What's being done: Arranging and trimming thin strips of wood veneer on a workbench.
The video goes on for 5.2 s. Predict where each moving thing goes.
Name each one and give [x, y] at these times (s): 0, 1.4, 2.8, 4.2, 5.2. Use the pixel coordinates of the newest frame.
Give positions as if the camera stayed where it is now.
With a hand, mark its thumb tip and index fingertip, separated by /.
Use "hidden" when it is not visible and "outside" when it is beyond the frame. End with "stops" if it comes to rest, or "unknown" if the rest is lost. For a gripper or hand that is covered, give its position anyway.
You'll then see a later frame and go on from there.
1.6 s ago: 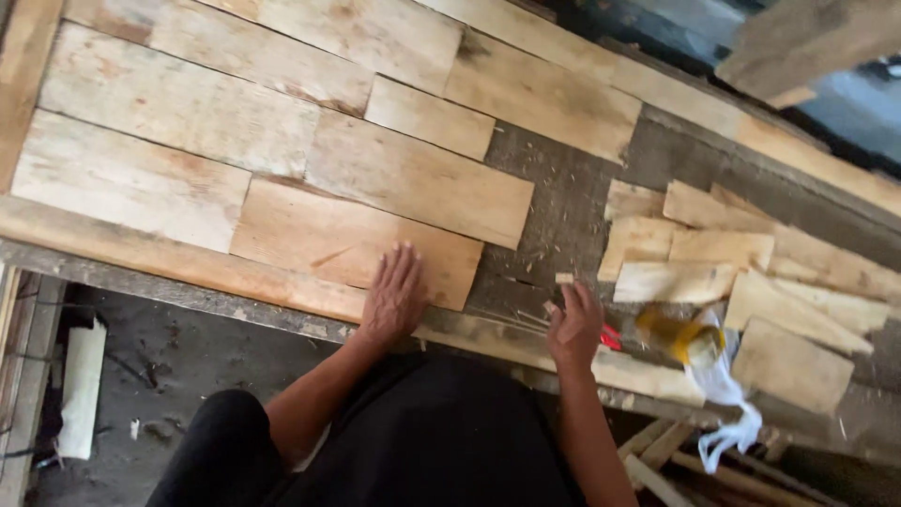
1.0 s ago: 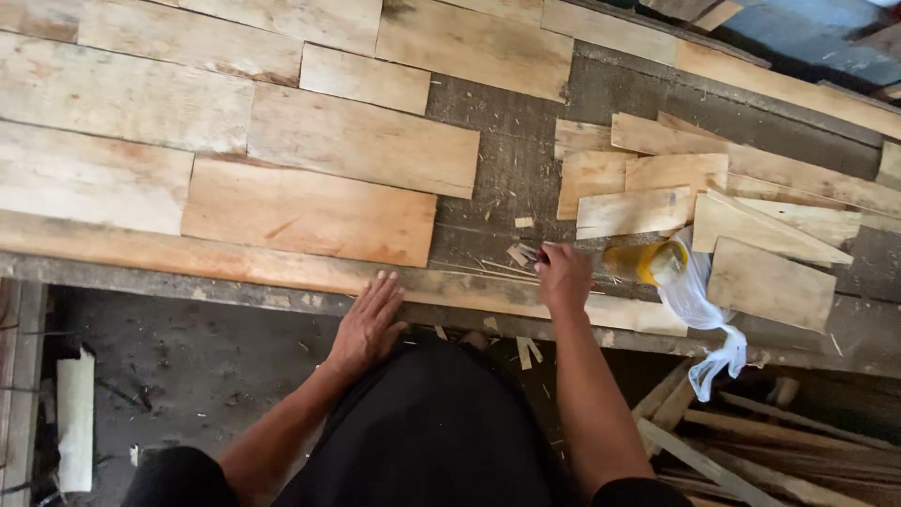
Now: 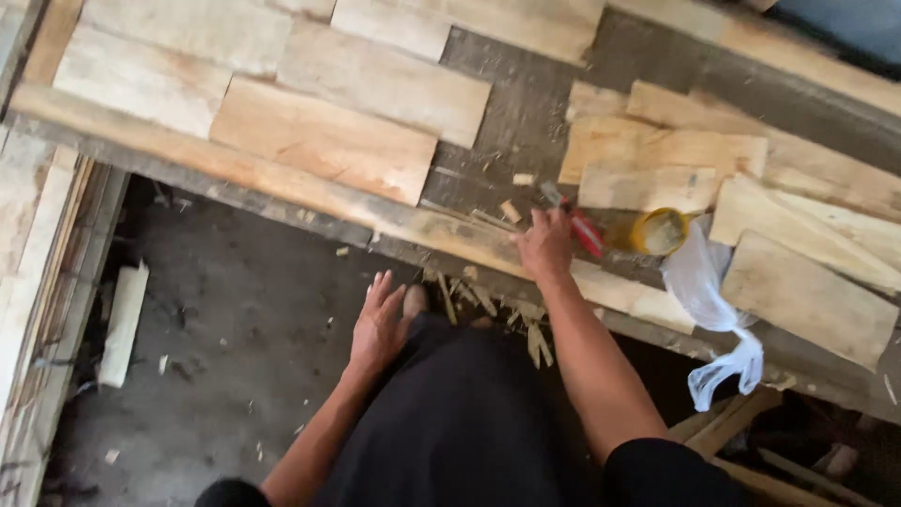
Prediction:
thin veneer slivers: [479, 221] [458, 219] [491, 123] [441, 188] hidden
left hand: [408, 317]/[402, 289] [438, 294]/[445, 253] [438, 293]/[445, 256] [439, 308]/[442, 265] [376, 333]/[368, 305]
right hand: [514, 238]/[538, 214] [493, 237]/[491, 210] [474, 169]/[498, 164] [470, 213]/[480, 209] [451, 316]/[460, 318]

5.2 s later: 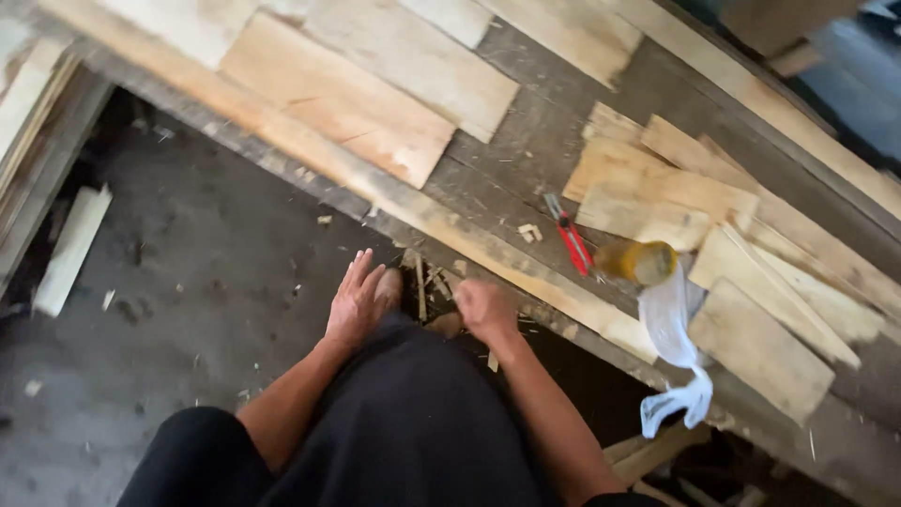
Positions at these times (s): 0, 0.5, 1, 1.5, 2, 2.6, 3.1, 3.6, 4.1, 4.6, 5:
red utility knife: [570, 238] [570, 238] [570, 238] [570, 238] [570, 238] [570, 238] [570, 238] [562, 240] [547, 238] [606, 277] [613, 272]
yellow plastic bottle: [638, 262] [638, 262] [638, 262] [638, 262] [638, 262] [671, 274] [871, 368] [848, 436] [821, 440] outside outside
left hand: [383, 296]/[381, 267] [409, 263]/[416, 237] [400, 266]/[406, 238] [399, 258]/[405, 231] [425, 262]/[434, 234] [509, 297]/[516, 264] [531, 285]/[520, 255] [553, 233]/[533, 231] [539, 232]/[522, 232] [591, 266]/[583, 268] [598, 275]/[582, 288]
right hand: [461, 296]/[467, 300] [537, 242]/[533, 224] [529, 241]/[539, 223] [483, 315]/[476, 312] [521, 306]/[529, 315] [609, 263]/[660, 252] [768, 339]/[805, 345] [818, 413]/[858, 466] [786, 422]/[820, 476] [710, 378]/[745, 354] [715, 372]/[730, 345]

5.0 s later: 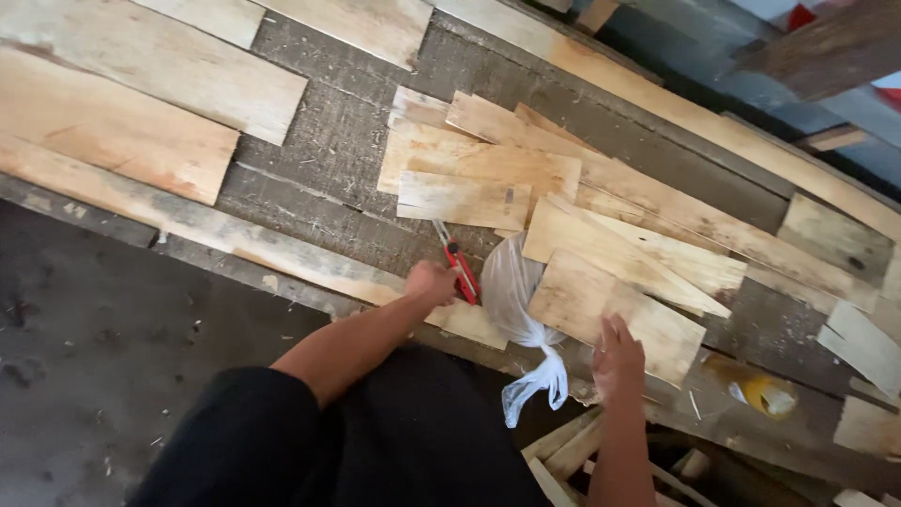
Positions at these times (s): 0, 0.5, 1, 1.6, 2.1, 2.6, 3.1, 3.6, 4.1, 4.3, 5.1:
knotted white plastic bag: [511, 293] [511, 293] [511, 293] [548, 297] [546, 305] [549, 302] [548, 298] [575, 322] [629, 328] [620, 302] [358, 194]
wide rectangular veneer sheet: [617, 315] [633, 324] [608, 299] [490, 213] [506, 227] [493, 219] stops
left hand: [460, 269]/[450, 286] [438, 273]/[430, 272] [459, 268]/[463, 275] [409, 237]/[414, 225] [414, 245]/[414, 235] [492, 298]/[479, 316] [529, 301]/[523, 291] [547, 318]/[536, 310] [577, 338]/[584, 324] [564, 316]/[571, 299] [364, 271]/[369, 247]
right hand: [596, 349]/[604, 318] [621, 357]/[625, 328] [612, 338]/[609, 309] [514, 334]/[560, 298] [503, 340]/[531, 292] [518, 346]/[546, 293] [528, 346]/[556, 294] [599, 386]/[602, 393] [650, 386]/[654, 371] [664, 366]/[658, 341] [423, 243]/[408, 232]

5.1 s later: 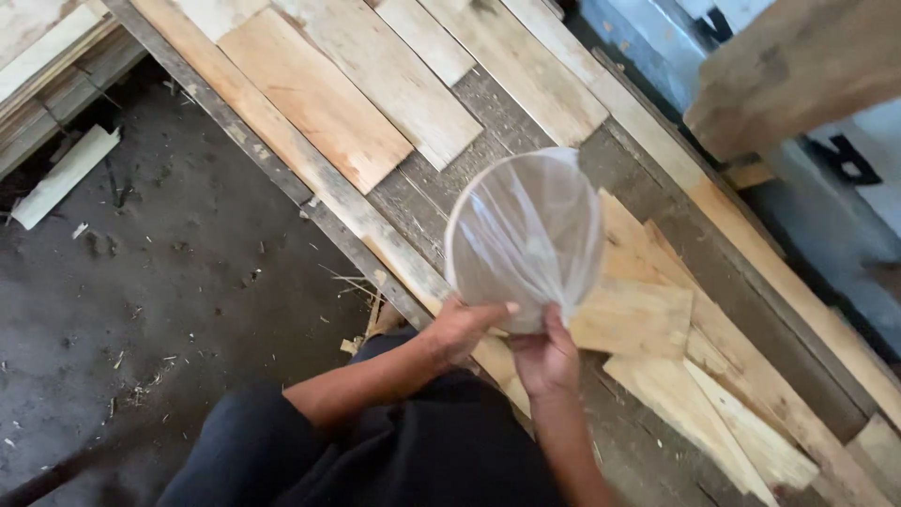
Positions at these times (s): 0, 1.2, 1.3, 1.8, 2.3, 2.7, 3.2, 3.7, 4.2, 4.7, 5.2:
knotted white plastic bag: [524, 239] [321, 23] [323, 21] [342, 47] stops
wide rectangular veneer sheet: [631, 318] [631, 318] [631, 318] [589, 316] [590, 307] [652, 219] [633, 78] [670, 138] [693, 147] [688, 155] [686, 208]
pile of loose veneer strips: [676, 303] [676, 303] [676, 303] [676, 303] [676, 303] [676, 303] [683, 290] [699, 284] [681, 284] [703, 288] [700, 300]
left hand: [513, 313]/[520, 292] [331, 52]/[338, 41] [331, 49]/[341, 41] [323, 88]/[326, 97] [485, 255]/[472, 258] [553, 190]/[554, 179] [532, 64]/[532, 48] [578, 96]/[585, 86] [604, 105]/[611, 92] [602, 107]/[606, 94] [606, 151]/[608, 143]
right hand: [557, 310]/[542, 290] [501, 311]/[500, 299] [505, 315]/[504, 304] [584, 351]/[587, 355] [585, 343]/[584, 344] [622, 286]/[623, 286] [651, 255]/[676, 250] [644, 252]/[669, 256] [644, 255]/[667, 256] [630, 236]/[657, 228] [662, 262]/[651, 258]

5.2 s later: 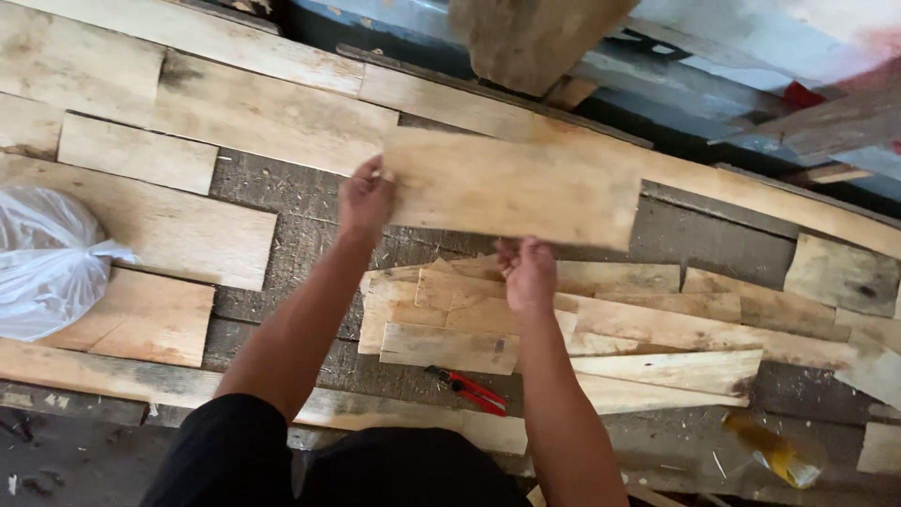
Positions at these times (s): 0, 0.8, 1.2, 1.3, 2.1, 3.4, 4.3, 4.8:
wide rectangular veneer sheet: [510, 187] [507, 172] [503, 174] stops
left hand: [392, 173]/[390, 156] [384, 175]/[394, 157] [404, 202]/[400, 164] [404, 202]/[400, 163] [401, 201]/[402, 163] [379, 175]/[390, 170] stops
right hand: [531, 237]/[519, 236] [527, 209]/[521, 211] [522, 212]/[515, 216] [521, 213]/[510, 221] [579, 225]/[602, 208] [480, 361]/[485, 358] [471, 400]/[475, 376] [472, 397]/[474, 377]

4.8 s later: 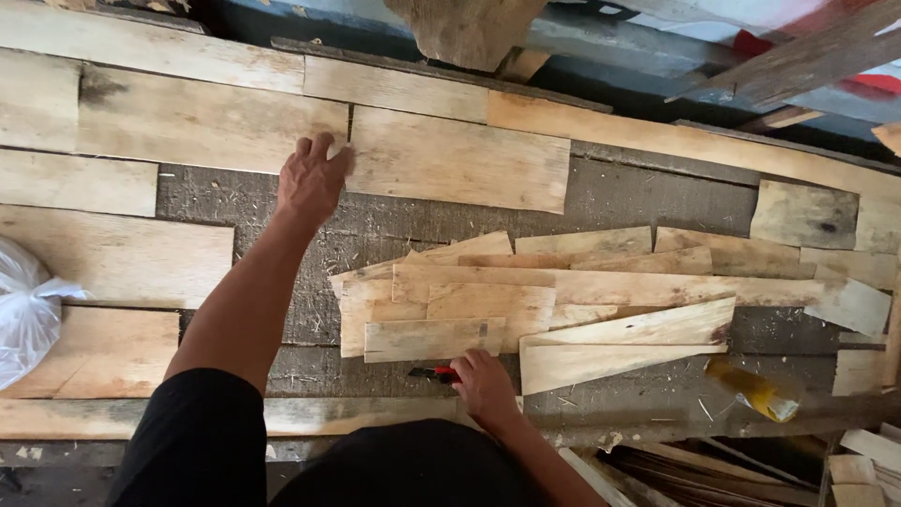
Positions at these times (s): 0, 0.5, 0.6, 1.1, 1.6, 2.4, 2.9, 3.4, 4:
red utility knife: [443, 373] [447, 375] [448, 374] [460, 373] [507, 210] [518, 190] [546, 243] [374, 339] [359, 339]
wide rectangular veneer sheet: [459, 159] [462, 158] [464, 158] [464, 152] [457, 147] [461, 145] [442, 190] [256, 322] [237, 329]
left hand: [337, 168]/[350, 157] [358, 199]/[358, 153] [360, 201]/[357, 151] [355, 180]/[349, 141] [344, 194]/[340, 183] [355, 179]/[353, 186] [308, 216]/[313, 224] [238, 368]/[241, 357] [244, 358]/[231, 352]
right hand: [455, 388]/[455, 368] [457, 388]/[459, 367] [459, 388]/[461, 368] [467, 383]/[466, 369] [515, 221]/[511, 184] [516, 200]/[519, 170] [540, 228]/[543, 222] [348, 332]/[354, 322] [339, 334]/[344, 322]

